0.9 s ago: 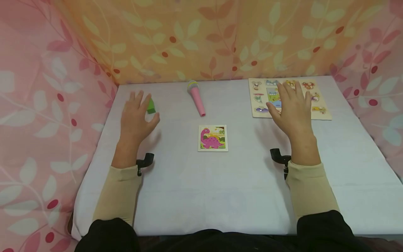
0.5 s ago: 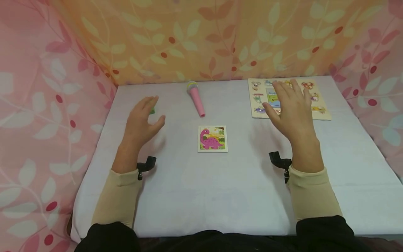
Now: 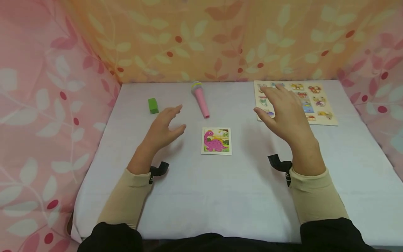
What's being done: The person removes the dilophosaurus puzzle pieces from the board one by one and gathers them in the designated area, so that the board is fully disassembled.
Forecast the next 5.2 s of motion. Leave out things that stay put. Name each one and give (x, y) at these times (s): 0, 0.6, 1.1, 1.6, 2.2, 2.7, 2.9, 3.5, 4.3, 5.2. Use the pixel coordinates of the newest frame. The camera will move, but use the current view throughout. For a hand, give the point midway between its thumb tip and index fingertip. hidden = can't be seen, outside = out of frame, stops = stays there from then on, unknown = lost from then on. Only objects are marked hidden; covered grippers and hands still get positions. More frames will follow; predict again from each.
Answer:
puzzle piece with pink dinosaur head: (208, 133) (208, 133) (208, 133) (208, 133) (208, 133) (208, 132) (207, 132) (209, 131) (213, 121) (241, 119)
left hand: (182, 116) (194, 129) (201, 137) (202, 141) stops
right hand: (258, 99) (231, 105) (212, 116) (206, 128) (209, 138) (208, 134) (209, 133) (208, 132) (215, 122) (244, 121)

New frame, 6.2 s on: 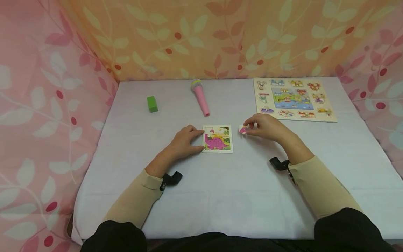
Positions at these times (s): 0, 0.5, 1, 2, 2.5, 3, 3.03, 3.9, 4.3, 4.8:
right hand: (246, 130) (242, 130) (244, 126) (231, 113) (218, 120) (214, 129) (214, 129) (218, 131) stops

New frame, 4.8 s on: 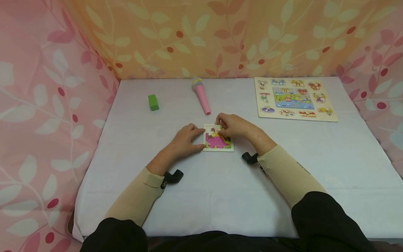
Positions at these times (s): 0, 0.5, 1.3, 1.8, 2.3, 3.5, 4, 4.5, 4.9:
pale puzzle piece with pink tab: (217, 128) (217, 128) (219, 124) (229, 117) (249, 113) (257, 127) stops
right hand: (217, 130) (217, 129) (219, 126) (229, 119) (250, 115) (260, 129) (258, 130) (259, 121) (252, 116)

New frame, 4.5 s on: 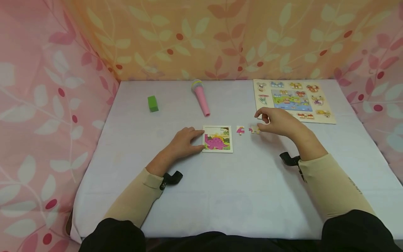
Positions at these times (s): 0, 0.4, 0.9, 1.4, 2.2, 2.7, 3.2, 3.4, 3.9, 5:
puzzle piece with green foliage: (225, 132) (225, 132) (225, 132) (225, 132) (225, 132) (225, 131) (224, 130) (224, 131) (224, 132) (238, 119)
right hand: (257, 122) (251, 118) (230, 120) (223, 129) (226, 133) (227, 133) (227, 131) (226, 131) (225, 132) (241, 120)

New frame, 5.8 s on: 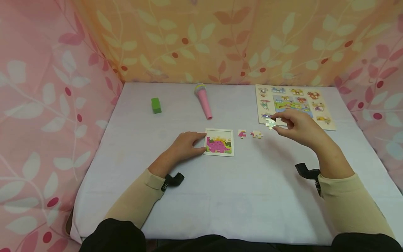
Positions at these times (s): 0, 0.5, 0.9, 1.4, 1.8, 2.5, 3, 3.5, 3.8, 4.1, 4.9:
puzzle piece with green foliage: (270, 122) (276, 130) (273, 135) stops
right hand: (273, 125) (277, 131) (275, 135) (275, 137) (275, 135) (278, 124) (264, 120) (241, 121) (226, 127) (217, 132) (212, 144)

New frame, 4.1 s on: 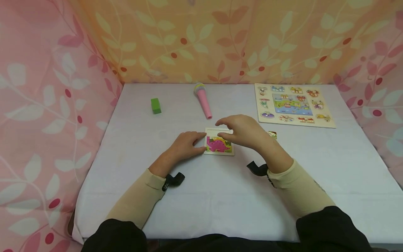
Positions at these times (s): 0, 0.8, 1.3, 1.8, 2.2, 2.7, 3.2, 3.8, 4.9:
puzzle piece with pink dinosaur neck: (212, 141) (211, 141) (211, 140) (212, 139) (212, 139) (214, 132) (222, 128) (239, 130) (243, 142)
right hand: (217, 132) (212, 143) (212, 142) (212, 141) (213, 140) (216, 134) (226, 131) (242, 133) (245, 143)

